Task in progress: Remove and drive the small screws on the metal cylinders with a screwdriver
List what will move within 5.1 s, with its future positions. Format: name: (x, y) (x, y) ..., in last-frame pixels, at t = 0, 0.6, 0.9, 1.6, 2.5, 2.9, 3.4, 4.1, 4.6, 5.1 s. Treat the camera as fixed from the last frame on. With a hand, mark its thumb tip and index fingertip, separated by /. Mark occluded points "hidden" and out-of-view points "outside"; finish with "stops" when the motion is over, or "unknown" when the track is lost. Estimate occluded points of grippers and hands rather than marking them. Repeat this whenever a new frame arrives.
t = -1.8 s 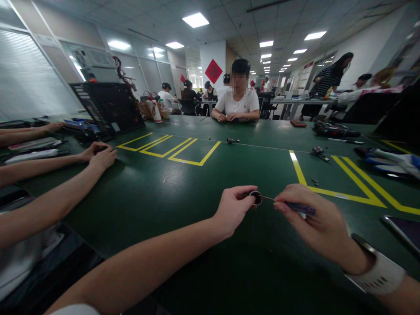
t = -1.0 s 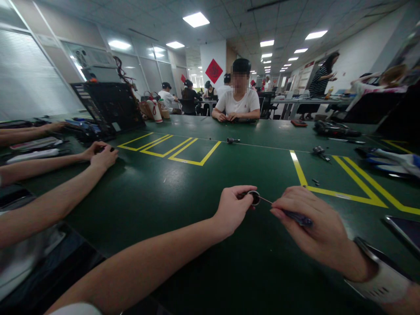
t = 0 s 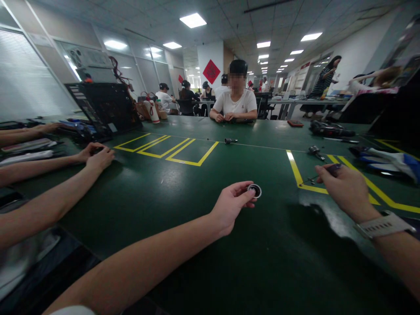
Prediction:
purple-handled screwdriver: (328, 171) (311, 179) (302, 177) (288, 205) (282, 218) (283, 220) (284, 219) (261, 207) (264, 202) (277, 159)
metal cylinder: (253, 192) (254, 196) (252, 196) (254, 198) (250, 199) (250, 199) (250, 198) (248, 199) (255, 202) (272, 162)
left hand: (252, 193)/(254, 184) (255, 204)/(254, 188) (255, 203)/(253, 188) (256, 198)/(256, 188) (251, 196)/(257, 190) (252, 196)/(257, 190) (251, 196)/(257, 191) (260, 209)/(252, 184) (263, 215)/(259, 185) (263, 219)/(265, 197)
right hand: (313, 167)/(317, 178) (306, 168)/(306, 178) (297, 169)/(295, 177) (274, 205)/(271, 207) (270, 216)/(264, 217) (269, 218)/(264, 219) (272, 215)/(267, 218) (259, 216)/(251, 210) (266, 212)/(255, 204) (271, 169)/(271, 163)

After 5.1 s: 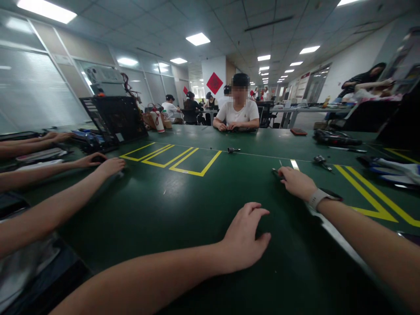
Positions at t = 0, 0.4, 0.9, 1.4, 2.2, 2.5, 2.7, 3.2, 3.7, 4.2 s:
purple-handled screwdriver: (283, 170) (314, 165) (314, 161) (282, 195) (312, 224) (312, 226) (310, 226) (307, 223) (295, 242) (287, 258)
metal cylinder: (278, 173) (310, 166) (313, 163) (321, 169) stops
metal cylinder: (233, 151) (233, 151) (234, 148) (236, 160) (246, 195) (253, 203) (254, 205) (256, 212) (257, 213) (254, 218)
left hand: (270, 236)/(272, 212) (243, 173)/(242, 164) (235, 150)/(234, 144) (242, 162)/(237, 161) (249, 203)/(247, 188) (256, 209)/(256, 195) (258, 214)/(256, 197) (256, 221)/(260, 201) (256, 223)/(260, 204) (254, 218)/(256, 209)
right hand: (277, 180)/(276, 174) (310, 169)/(308, 165) (306, 163)/(310, 160) (281, 200)/(276, 196) (300, 216)/(299, 224) (298, 219)/(299, 227) (294, 220)/(296, 229) (302, 209)/(301, 218) (283, 242)/(275, 237) (278, 256)/(268, 251)

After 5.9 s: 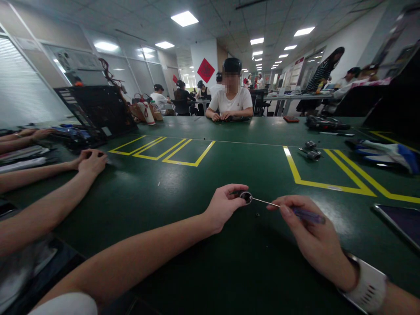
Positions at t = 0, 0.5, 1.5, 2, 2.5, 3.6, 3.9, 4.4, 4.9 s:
purple-handled screwdriver: (295, 211) (277, 228) (290, 209) (289, 218) (277, 225) (272, 233) (271, 235) stops
right hand: (283, 209)/(277, 207) (269, 226)/(261, 221) (276, 204)/(274, 213) (277, 214)/(272, 212) (269, 224)/(261, 218) (266, 229)/(260, 232) (265, 231)/(256, 231) stops

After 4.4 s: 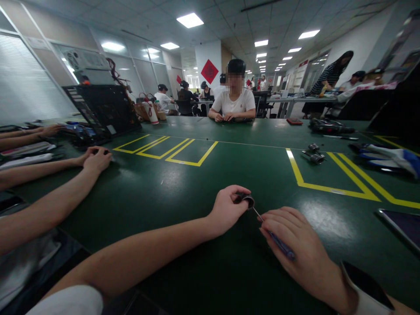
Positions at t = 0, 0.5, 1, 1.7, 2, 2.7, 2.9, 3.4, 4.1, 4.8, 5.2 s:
purple-handled screwdriver: (273, 236) (273, 237) (273, 238) (269, 243) (265, 239) (259, 231) (260, 232) (290, 218) (300, 221) (291, 225) (291, 220)
metal cylinder: (246, 202) (247, 202) (247, 203) (219, 162) (218, 155) (225, 152) (224, 154) (231, 175) (248, 198) (251, 205) (249, 202)
left hand: (250, 203)/(251, 193) (252, 204)/(252, 193) (250, 203)/(252, 195) (218, 164)/(223, 162) (219, 157)/(220, 152) (228, 153)/(226, 151) (229, 154)/(225, 155) (239, 182)/(236, 172) (259, 205)/(252, 201) (257, 209)/(255, 208) (259, 208)/(254, 205)
right hand: (268, 231)/(258, 231) (270, 232)/(257, 229) (271, 233)/(256, 231) (264, 235)/(256, 241) (259, 234)/(248, 234) (251, 236)/(244, 232) (253, 234)/(246, 233) (279, 216)/(268, 227) (288, 209)/(277, 219) (276, 215)/(272, 228) (279, 210)/(271, 220)

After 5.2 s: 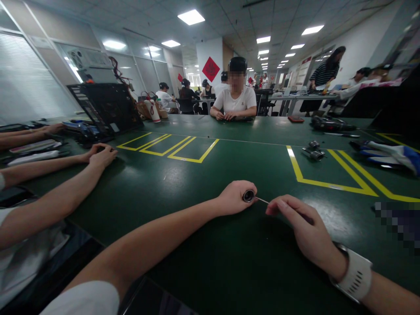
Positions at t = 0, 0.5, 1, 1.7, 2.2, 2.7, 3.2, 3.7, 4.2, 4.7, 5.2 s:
purple-handled screwdriver: (287, 211) (279, 205) (284, 210) (284, 209) (284, 209) (277, 202) (275, 202) (276, 205) (267, 183) (276, 189) (275, 187)
metal cylinder: (248, 196) (247, 195) (250, 200) (249, 197) (249, 197) (247, 193) (247, 193) (247, 192) (245, 182) stops
left hand: (257, 201)/(253, 199) (257, 202)/(254, 200) (256, 204)/(254, 202) (257, 204)/(254, 201) (258, 204)/(254, 200) (260, 202)/(254, 198) (258, 202)/(253, 198) (248, 193)/(249, 194) (246, 185)/(246, 185) (245, 184)/(245, 183) (249, 190)/(250, 187)
right hand: (276, 201)/(268, 212) (276, 196)/(269, 205) (272, 203)/(265, 211) (273, 201)/(266, 209) (273, 199)/(266, 208) (279, 191)/(270, 200) (275, 194)/(264, 200) (266, 200)/(259, 206) (256, 176)/(255, 188) (264, 180)/(262, 192) (266, 177)/(263, 187)

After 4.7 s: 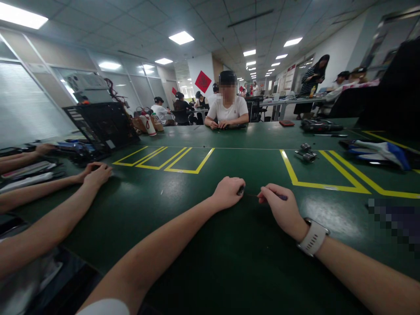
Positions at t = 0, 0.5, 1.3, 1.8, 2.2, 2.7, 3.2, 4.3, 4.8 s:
purple-handled screwdriver: (272, 196) (271, 193) (262, 194) (259, 193) (263, 189) (264, 194) (267, 192) (263, 198) (258, 199)
metal cylinder: (241, 190) (239, 191) (235, 186) (235, 185) (235, 184) (238, 189) (238, 187) (238, 186) (234, 183)
left hand: (242, 192)/(243, 191) (248, 199)/(248, 195) (244, 191)/(240, 189) (245, 191)/(240, 189) (240, 188)/(239, 186) (238, 189)/(240, 190) (237, 188)/(239, 188) (244, 190)/(241, 189) (241, 187)/(238, 186)
right hand: (260, 188)/(259, 200) (262, 185)/(260, 195) (252, 191)/(250, 192) (255, 187)/(252, 190) (263, 182)/(263, 188) (253, 188)/(252, 193) (259, 186)/(258, 192) (253, 194)/(250, 199) (248, 198)/(244, 198)

